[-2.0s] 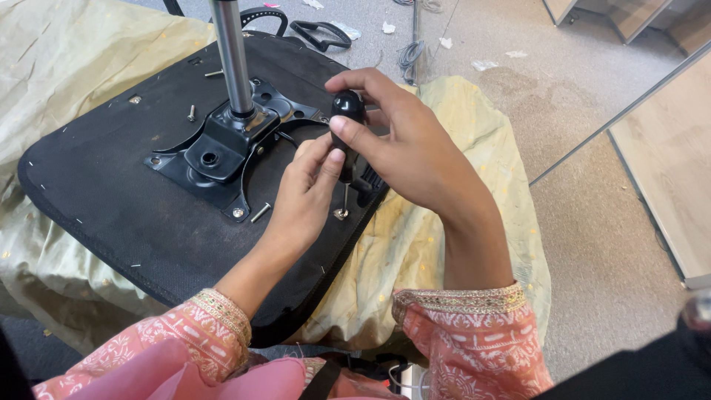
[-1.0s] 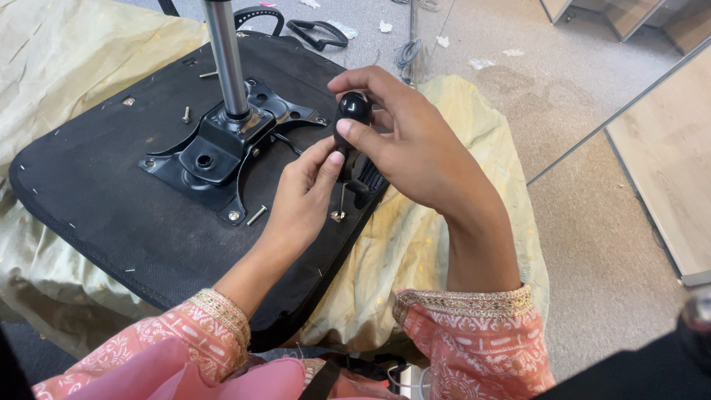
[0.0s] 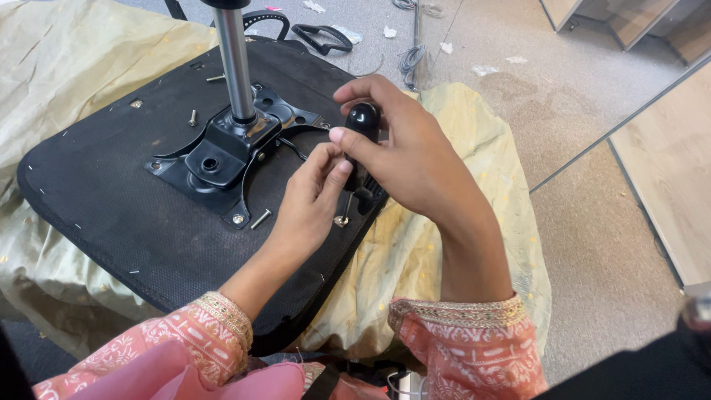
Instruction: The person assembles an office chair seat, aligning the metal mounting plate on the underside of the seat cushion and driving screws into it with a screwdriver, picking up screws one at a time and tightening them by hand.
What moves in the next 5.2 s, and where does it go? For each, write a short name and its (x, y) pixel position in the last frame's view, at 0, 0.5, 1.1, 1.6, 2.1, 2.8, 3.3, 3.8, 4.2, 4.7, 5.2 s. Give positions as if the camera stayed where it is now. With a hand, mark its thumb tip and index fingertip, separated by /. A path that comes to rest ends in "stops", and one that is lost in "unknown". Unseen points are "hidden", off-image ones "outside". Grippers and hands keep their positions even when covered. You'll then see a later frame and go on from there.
left hand: (349, 163)/(355, 154) (363, 173)/(361, 158) (351, 164)/(362, 151) (359, 172)/(360, 151) (356, 168)/(359, 152) (360, 174)/(356, 150) (344, 162)/(353, 147) (361, 179)/(352, 155) (347, 162)/(359, 149) (355, 173)/(349, 147) (340, 157)/(352, 147)
right hand: (338, 138)/(344, 103) (333, 142)/(356, 107) (356, 124)/(350, 91) (344, 132)/(369, 104) (338, 134)/(353, 101) (333, 132)/(377, 117) (356, 134)/(351, 105) (327, 127)/(382, 123) (345, 136)/(337, 96) (328, 134)/(377, 120) (350, 133)/(348, 101)

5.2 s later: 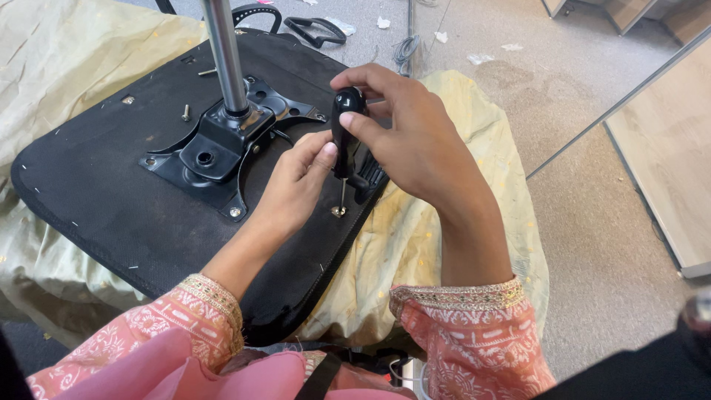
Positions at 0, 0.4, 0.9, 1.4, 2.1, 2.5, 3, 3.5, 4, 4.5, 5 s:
left hand: (335, 147)/(347, 136) (352, 164)/(347, 147) (340, 148)/(353, 147) (342, 156)/(342, 139) (356, 168)/(345, 149) (341, 152)/(347, 142) (352, 166)/(349, 147) (336, 147)/(348, 137) (337, 155)/(340, 131) (355, 167)/(350, 159) (338, 152)/(351, 139)
right hand: (343, 120)/(340, 88) (324, 119)/(375, 105) (339, 120)/(348, 77) (330, 117)/(352, 75) (322, 121)/(375, 108) (341, 121)/(335, 83) (324, 126)/(369, 109) (341, 125)/(348, 86) (339, 121)/(352, 71) (316, 129)/(360, 105) (349, 128)/(347, 90)

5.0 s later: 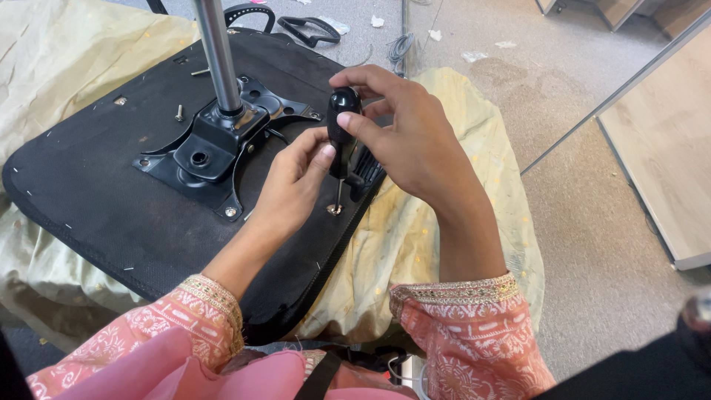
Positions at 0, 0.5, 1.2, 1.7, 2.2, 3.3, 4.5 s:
left hand: (333, 150)/(346, 137) (343, 163)/(341, 142) (351, 166)/(344, 151) (340, 157)/(347, 144) (347, 165)/(343, 140) (336, 152)/(344, 148) (332, 155)/(342, 146)
right hand: (344, 125)/(342, 88) (322, 129)/(358, 88) (315, 125)/(362, 104) (338, 126)/(345, 91) (328, 129)/(339, 88) (321, 113)/(354, 88) (333, 135)/(326, 94)

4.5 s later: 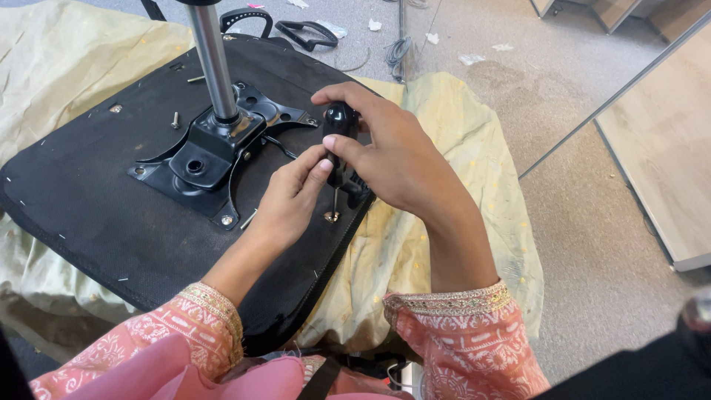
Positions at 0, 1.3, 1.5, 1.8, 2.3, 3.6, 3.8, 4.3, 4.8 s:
black-handled screwdriver: (337, 161) (333, 141) (335, 138) (333, 137) (333, 142) (323, 137) (328, 138) (342, 149) (324, 153)
left hand: (330, 163)/(340, 153) (342, 180)/(340, 167) (335, 180)/(340, 170) (337, 187)/(340, 180) (344, 182)/(346, 169) (338, 193)/(348, 185) (336, 190)/(344, 189) (347, 186)/(348, 171) (340, 183)/(339, 174)
right hand: (331, 144)/(323, 103) (317, 145)/(326, 107) (315, 140)/(337, 109) (313, 137)/(343, 108) (334, 155)/(331, 113) (311, 148)/(324, 114) (316, 149)/(326, 112) (338, 166)/(332, 117) (310, 164)/(313, 120)

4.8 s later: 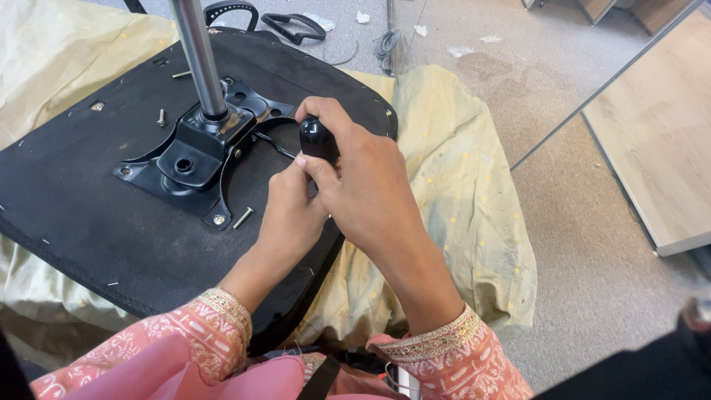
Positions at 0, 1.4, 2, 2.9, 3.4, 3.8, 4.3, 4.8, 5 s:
black-handled screwdriver: (318, 146) (303, 139) (308, 136) (310, 137) (308, 140) (310, 140) (318, 134) (321, 130) (315, 132)
left hand: (334, 176)/(333, 167) (331, 175)/(328, 165) (329, 171)/(328, 160) (325, 178)/(318, 174) (327, 181)/(323, 167) (322, 170)/(318, 168) (321, 171)/(310, 176) (325, 167)/(318, 169) (329, 168)/(322, 161)
right hand: (304, 158)/(305, 112) (293, 156)/(290, 108) (295, 152)/(298, 104) (294, 146)/(305, 95) (298, 156)/(302, 108) (299, 156)/(309, 104) (303, 141)/(331, 94) (306, 138)/(332, 92) (298, 144)/(316, 90)

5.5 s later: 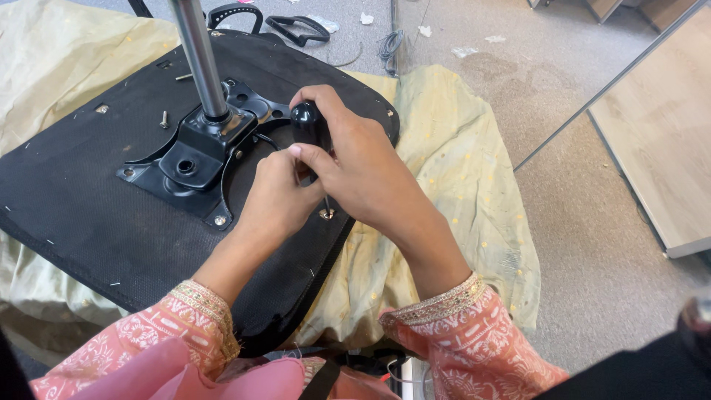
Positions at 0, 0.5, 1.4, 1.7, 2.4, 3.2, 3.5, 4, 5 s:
black-handled screwdriver: (308, 133) (315, 135) (315, 136) (306, 143) (304, 141) (306, 136) (310, 141) (302, 151) (319, 137)
left hand: (324, 175)/(319, 169) (333, 171)/(330, 166) (327, 176)/(312, 175) (323, 177)/(318, 169) (323, 169)/(316, 156) (309, 169)/(299, 177) (318, 175)/(305, 172) (319, 173)/(316, 149) (338, 170)/(345, 153)
right hand: (292, 147)/(297, 100) (300, 148)/(308, 103) (297, 149)/(312, 100) (298, 160)/(289, 96) (292, 159)/(294, 111) (291, 147)/(304, 104) (291, 151)/(304, 105) (291, 175)/(283, 107) (296, 145)/(324, 109)

